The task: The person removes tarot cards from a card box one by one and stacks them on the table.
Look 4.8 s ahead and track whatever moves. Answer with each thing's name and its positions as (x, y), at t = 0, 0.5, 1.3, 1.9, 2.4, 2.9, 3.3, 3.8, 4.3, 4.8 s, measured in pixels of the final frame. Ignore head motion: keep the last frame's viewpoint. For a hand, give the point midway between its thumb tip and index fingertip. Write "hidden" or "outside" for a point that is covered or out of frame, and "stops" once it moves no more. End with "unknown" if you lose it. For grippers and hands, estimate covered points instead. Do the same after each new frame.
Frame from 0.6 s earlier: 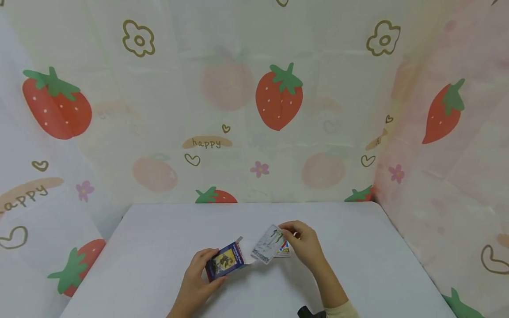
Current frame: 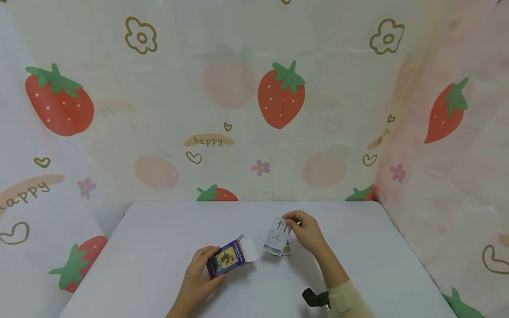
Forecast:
right hand: (281, 216) (278, 214) (276, 216) (274, 218) (275, 219) (274, 219) (275, 220) (274, 215) (273, 214) (269, 217)

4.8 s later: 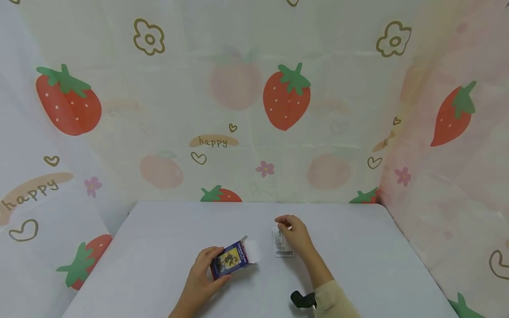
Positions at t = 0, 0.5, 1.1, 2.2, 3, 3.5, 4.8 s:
right hand: (273, 218) (268, 223) (264, 226) (254, 239) (249, 247) stops

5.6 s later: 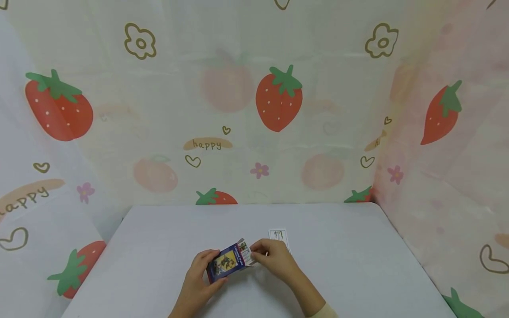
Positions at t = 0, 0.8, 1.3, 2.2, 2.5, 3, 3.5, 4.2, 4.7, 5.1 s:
white text card with yellow band: (247, 253) (249, 250) (250, 248) (254, 245) (258, 242) (262, 241) (274, 235) (277, 234) (277, 238) (278, 239)
right hand: (248, 246) (254, 241) (257, 237) (265, 232) (268, 229) (274, 225) (281, 216) (277, 212) (275, 216) (276, 218)

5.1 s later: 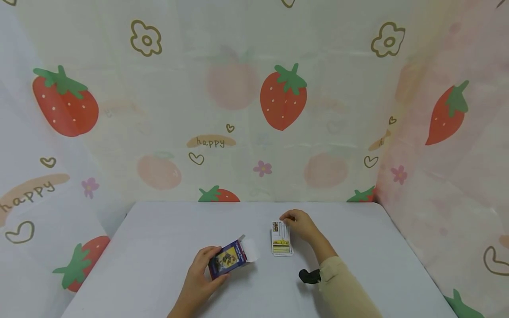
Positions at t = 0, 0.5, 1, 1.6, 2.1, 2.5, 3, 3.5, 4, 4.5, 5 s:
right hand: (278, 216) (277, 217) (277, 220) (277, 221) (277, 218) (276, 215) (273, 215) (269, 216) (262, 221) (255, 227) (253, 230)

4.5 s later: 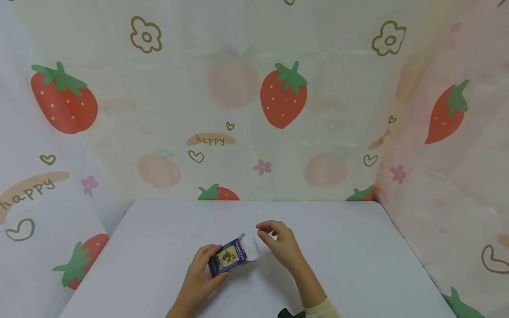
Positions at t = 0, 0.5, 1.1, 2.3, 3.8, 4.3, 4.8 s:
right hand: (254, 225) (253, 229) (249, 237) (244, 245) (245, 246) (248, 244) (252, 239)

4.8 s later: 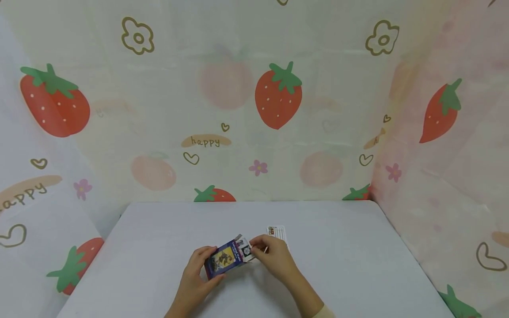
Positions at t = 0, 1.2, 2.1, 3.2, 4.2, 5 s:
colorful illustrated tarot card: (246, 250) (255, 242) (268, 239) (276, 233) stops
right hand: (248, 241) (266, 225) (277, 221) (279, 212) (273, 214) (272, 217)

